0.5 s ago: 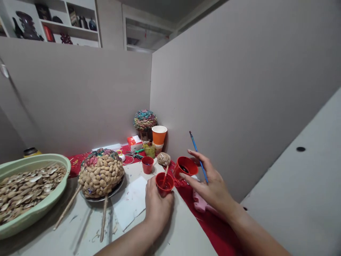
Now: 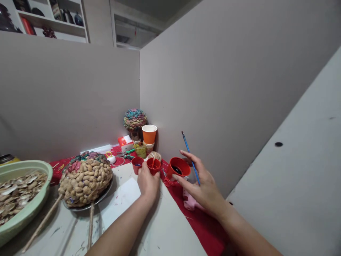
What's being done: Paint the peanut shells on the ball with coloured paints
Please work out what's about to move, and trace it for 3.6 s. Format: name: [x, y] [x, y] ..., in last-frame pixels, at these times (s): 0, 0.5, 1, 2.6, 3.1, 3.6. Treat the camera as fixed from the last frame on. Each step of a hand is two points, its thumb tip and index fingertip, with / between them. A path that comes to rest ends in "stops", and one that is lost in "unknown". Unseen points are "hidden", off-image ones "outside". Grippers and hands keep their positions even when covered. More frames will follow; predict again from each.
blue paintbrush: [191, 158] [188, 160] [174, 170] [93, 183] [96, 194] [102, 194]
red cup of dark paint: [178, 170] [176, 173] [164, 186] [106, 211] [100, 215] [103, 208]
left hand: [156, 169]/[150, 164] [156, 173]/[145, 160] [169, 206]/[158, 169] [112, 215]/[106, 198] [108, 228]/[105, 201] [109, 217]/[104, 195]
right hand: [177, 172]/[181, 153] [174, 176]/[179, 156] [162, 190]/[164, 164] [81, 185]/[90, 197] [89, 191]/[96, 204] [97, 197]/[100, 202]

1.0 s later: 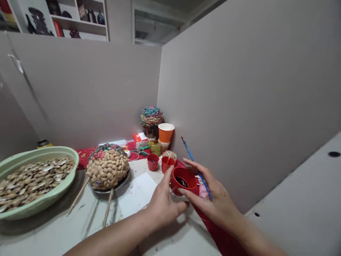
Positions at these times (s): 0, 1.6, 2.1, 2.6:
blue paintbrush: [196, 168] [121, 169] [122, 178] [126, 181]
red cup of dark paint: [183, 182] [125, 197] [122, 198] [123, 193]
left hand: [186, 202]/[176, 165] [131, 201]/[125, 186] [129, 210]/[125, 188] [128, 202]/[124, 182]
right hand: [182, 186]/[185, 161] [113, 168]/[118, 180] [118, 175]/[122, 187] [121, 182]/[123, 187]

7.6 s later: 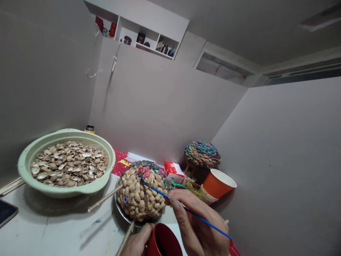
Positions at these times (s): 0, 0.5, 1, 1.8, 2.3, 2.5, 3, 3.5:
blue paintbrush: [185, 209] [177, 207] [172, 207] [184, 215] [190, 216] [189, 215] [180, 213] [183, 216]
right hand: [175, 203]/[169, 202] [170, 207]/[163, 197] [167, 206]/[159, 198] [175, 211]/[167, 202] [180, 212]/[171, 204] [177, 209]/[169, 200] [170, 209]/[162, 202] [172, 211]/[163, 203]

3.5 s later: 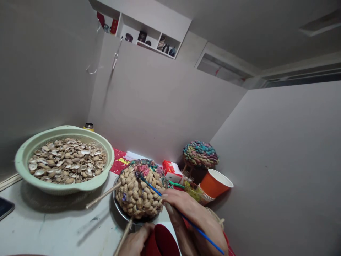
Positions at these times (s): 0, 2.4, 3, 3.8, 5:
blue paintbrush: [181, 214] [186, 192] [210, 219] [183, 233] [191, 191]
red cup of dark paint: [160, 242] [162, 244] [158, 249] [161, 245] [157, 237]
left hand: outside/[162, 234] outside/[164, 239] outside/[162, 240] outside/[167, 232] outside/[152, 215]
right hand: [170, 209]/[162, 201] [180, 189]/[175, 189] [198, 213]/[198, 228] [174, 238]/[172, 246] [193, 180]/[190, 186]

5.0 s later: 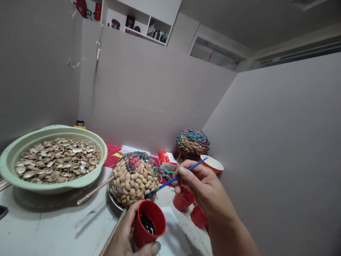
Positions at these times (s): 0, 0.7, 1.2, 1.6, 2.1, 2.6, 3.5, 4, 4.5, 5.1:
blue paintbrush: [177, 178] [166, 169] [168, 172] [175, 173] [173, 174] [176, 179] [183, 192] [182, 199] [181, 199] [179, 196]
red cup of dark paint: [149, 223] [152, 229] stops
left hand: [154, 243]/[145, 204] outside/[151, 210] outside/[153, 212] outside/[153, 211] outside/[155, 213] [157, 255]/[155, 213] stops
right hand: [178, 167]/[177, 174] [166, 164]/[164, 168] [167, 167]/[164, 172] [171, 168]/[168, 172] [166, 172]/[161, 171] [171, 179]/[165, 178] [171, 191]/[166, 186] [169, 194]/[163, 189] [168, 196]/[161, 191] [169, 193]/[162, 188]

